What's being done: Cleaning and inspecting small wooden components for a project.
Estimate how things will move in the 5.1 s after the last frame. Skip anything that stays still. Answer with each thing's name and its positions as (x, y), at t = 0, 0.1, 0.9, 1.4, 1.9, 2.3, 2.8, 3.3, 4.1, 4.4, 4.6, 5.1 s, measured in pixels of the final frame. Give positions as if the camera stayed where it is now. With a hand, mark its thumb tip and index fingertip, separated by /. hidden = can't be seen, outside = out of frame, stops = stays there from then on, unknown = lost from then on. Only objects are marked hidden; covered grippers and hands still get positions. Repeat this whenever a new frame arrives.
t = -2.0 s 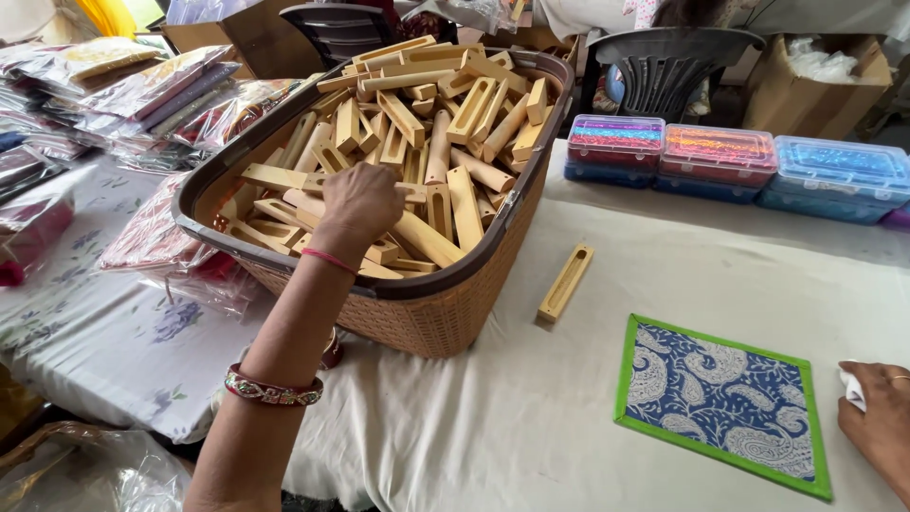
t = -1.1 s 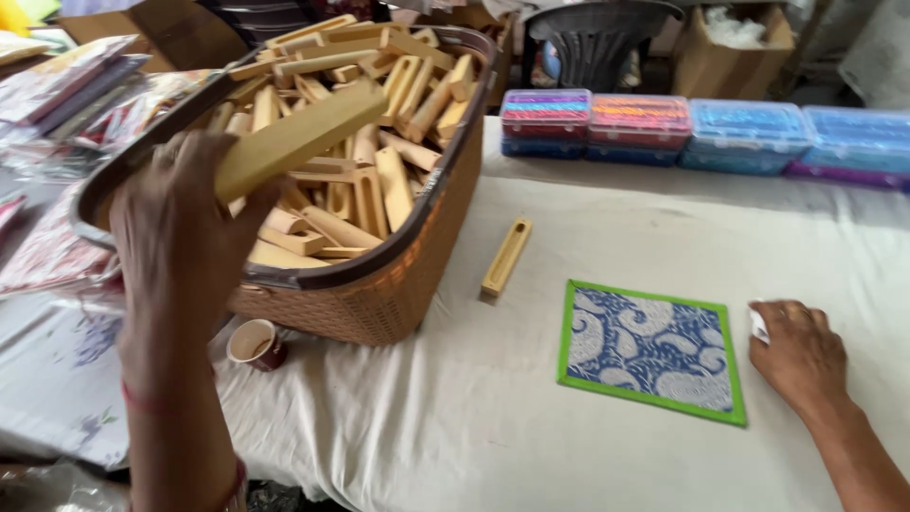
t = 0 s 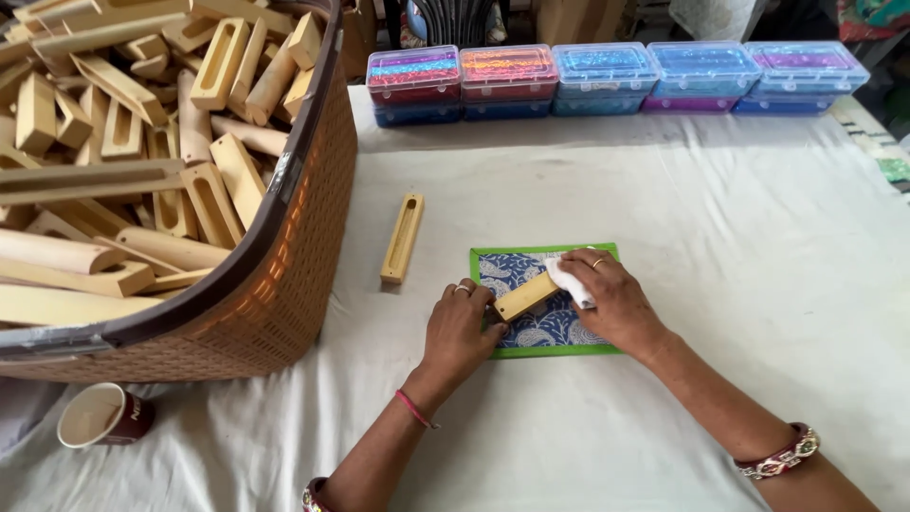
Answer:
small white wiping cloth: (569, 282) (549, 299) (564, 278) (539, 307) (571, 279) (548, 316) (594, 251) (523, 331) (562, 305) (571, 279) (553, 305) (516, 340)
left hand: (501, 329)/(491, 305) (499, 331)/(488, 308) (507, 304)/(491, 303) (506, 319)/(497, 314) (508, 320)/(502, 286) (511, 332)/(511, 294) (512, 329)/(503, 289) (499, 331)/(497, 294) (513, 340)/(504, 314) stops
right hand: (575, 306)/(560, 266) (556, 322)/(534, 284) (571, 297)/(555, 257) (552, 323)/(525, 288) (579, 293)/(561, 267) (547, 323)/(529, 302) (589, 275)/(583, 237) (541, 347)/(506, 313) (570, 314)/(547, 296) (582, 298)/(560, 271) (559, 317)/(541, 290) (529, 351)/(505, 329)

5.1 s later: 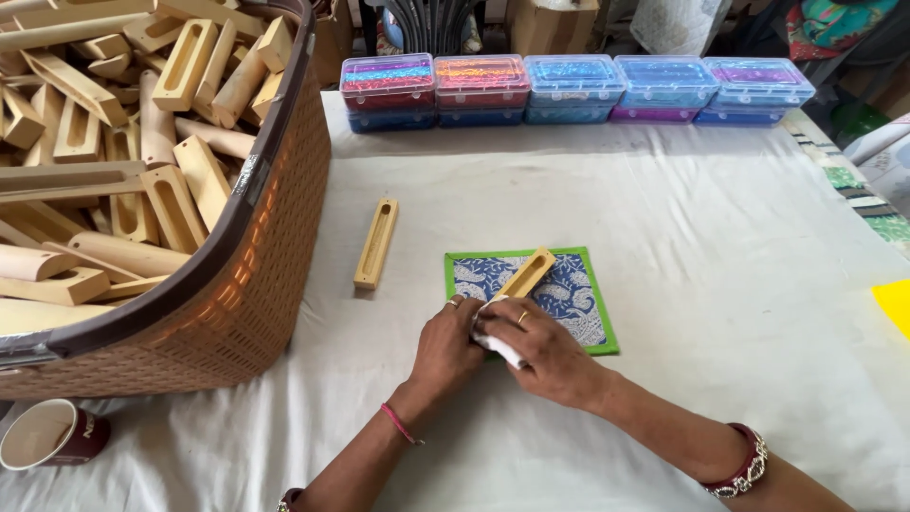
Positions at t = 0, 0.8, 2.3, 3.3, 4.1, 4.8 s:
small white wiping cloth: (495, 340) (515, 302) (537, 277) (513, 312) (541, 289) (544, 282)
left hand: (489, 342)/(482, 313) (490, 325)/(495, 305) (506, 327)/(490, 302) (499, 318)/(502, 302) (511, 335)/(493, 284) (501, 335)/(492, 285)
right hand: (508, 351)/(484, 329) (525, 326)/(504, 285) (547, 295)/(523, 261) (525, 323)/(494, 290) (550, 298)/(525, 275) (564, 296)/(537, 270)

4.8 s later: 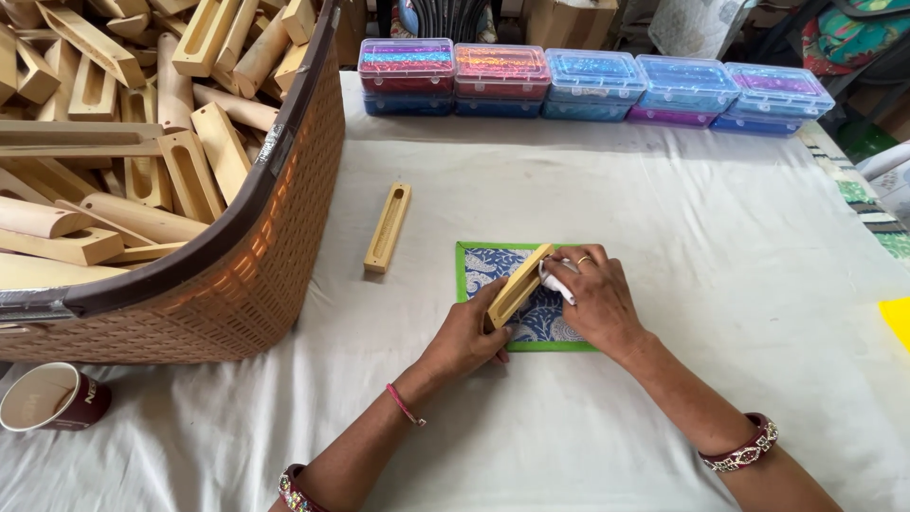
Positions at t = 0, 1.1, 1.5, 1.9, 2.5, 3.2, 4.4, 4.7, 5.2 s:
slotted wooden incense holder: (519, 286) (518, 279) (517, 284) (531, 287) (521, 304) (497, 277) (489, 276) (506, 303) (507, 299)
small white wiping cloth: (556, 280) (504, 330) (570, 266) (574, 258) (571, 265) (499, 354) (499, 362) (544, 294) (562, 273)
left hand: (512, 330)/(504, 280) (483, 285)/(494, 317) (488, 288)/(493, 318) (500, 293)/(508, 320) (506, 296)/(521, 300) (470, 279)/(497, 283) (453, 268)/(493, 279) (478, 273)/(514, 297) (493, 280)/(511, 300)
right hand: (575, 296)/(549, 267) (525, 343)/(484, 335) (575, 283)/(560, 263) (569, 272)/(554, 241) (553, 277)/(561, 235) (510, 355)/(479, 337) (507, 362)/(472, 346) (543, 305)/(520, 274) (555, 288)/(546, 253)

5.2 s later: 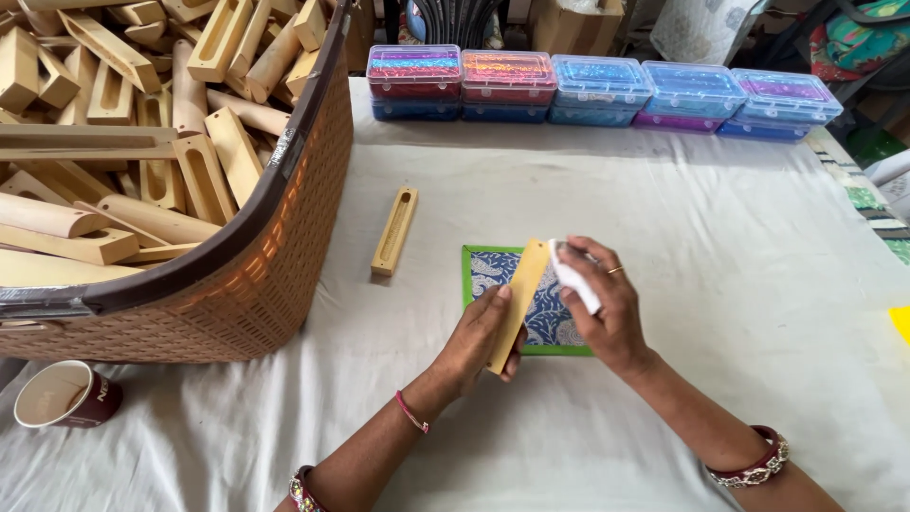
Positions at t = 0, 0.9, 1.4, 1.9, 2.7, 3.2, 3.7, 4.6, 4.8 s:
slotted wooden incense holder: (518, 304) (516, 321) (513, 321) (515, 317) (515, 313) (507, 313) (492, 300) (477, 290) (477, 286)
small white wiping cloth: (573, 279) (565, 295) (546, 315) (585, 275) (556, 309) (536, 334) (521, 342) (502, 349) (516, 342)
left hand: (504, 286)/(522, 306) (494, 280)/(529, 298) (518, 296)/(524, 330) (505, 291)/(521, 328) (510, 298)/(517, 307) (501, 295)/(513, 312) (481, 281)/(504, 299) (469, 277)/(486, 280) (463, 274)/(484, 281)
right hand: (566, 294)/(557, 259) (563, 306)/(543, 276) (549, 322)/(526, 295) (583, 288)/(574, 250) (560, 313)/(540, 287) (540, 343)/(515, 311) (530, 364)/(504, 342) (505, 377)/(481, 365) (526, 365)/(502, 345)

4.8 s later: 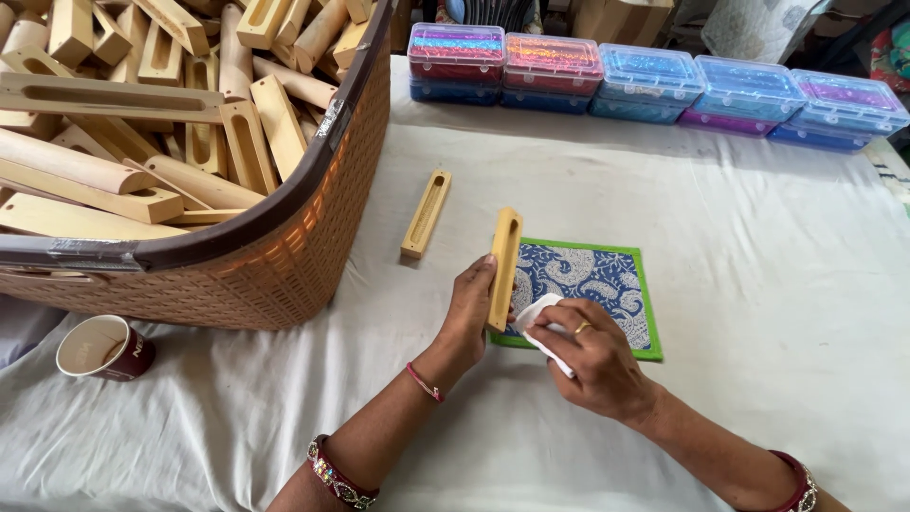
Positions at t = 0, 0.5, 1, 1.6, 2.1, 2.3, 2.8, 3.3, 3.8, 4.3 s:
slotted wooden incense holder: (503, 270) (543, 302) (537, 294) (516, 278) (536, 281) (554, 284) (544, 289) (526, 274) (541, 299) (538, 285)
small white wiping cloth: (542, 329) (594, 279) (593, 288) (540, 334) (526, 348) (532, 349) (600, 274) (526, 347) (585, 289) (527, 356)
left hand: (491, 257)/(510, 265) (548, 286)/(550, 304) (531, 275)/(540, 287) (505, 262)/(525, 274) (518, 264)/(537, 286) (541, 282)/(549, 300) (531, 273)/(543, 302) (518, 267)/(524, 276) (531, 278)/(546, 293) (549, 293)/(547, 293)
right hand: (550, 353)/(527, 330) (589, 289)/(578, 262) (587, 292)/(586, 246) (542, 352)/(515, 312) (547, 368)/(514, 351) (552, 354)/(522, 343) (587, 279)/(590, 248) (542, 364)/(514, 352) (578, 302)/(565, 274) (542, 376)/(515, 361)

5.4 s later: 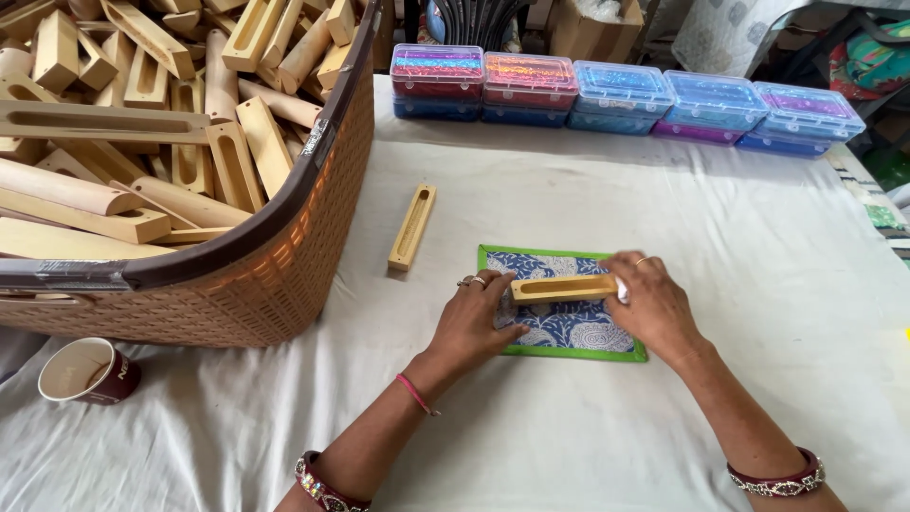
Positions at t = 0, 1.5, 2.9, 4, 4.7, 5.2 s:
slotted wooden incense holder: (564, 289) (562, 286) (660, 258) (678, 264) stops
slotted wooden incense holder: (412, 228) (412, 228) (564, 299) (567, 303) (577, 295) (567, 301)
small white wiping cloth: (621, 290) (562, 308) (671, 261) (606, 298) (540, 332) (602, 291)
left hand: (527, 328)/(508, 273) (516, 303)/(511, 282) (524, 324)/(512, 293) (528, 338)/(516, 312) (523, 334)/(512, 313) (534, 324)/(515, 310)
right hand: (614, 301)/(603, 270) (564, 315)/(546, 288) (669, 269)/(663, 250) (600, 310)/(589, 295) (550, 339)/(531, 310) (605, 308)/(598, 274)

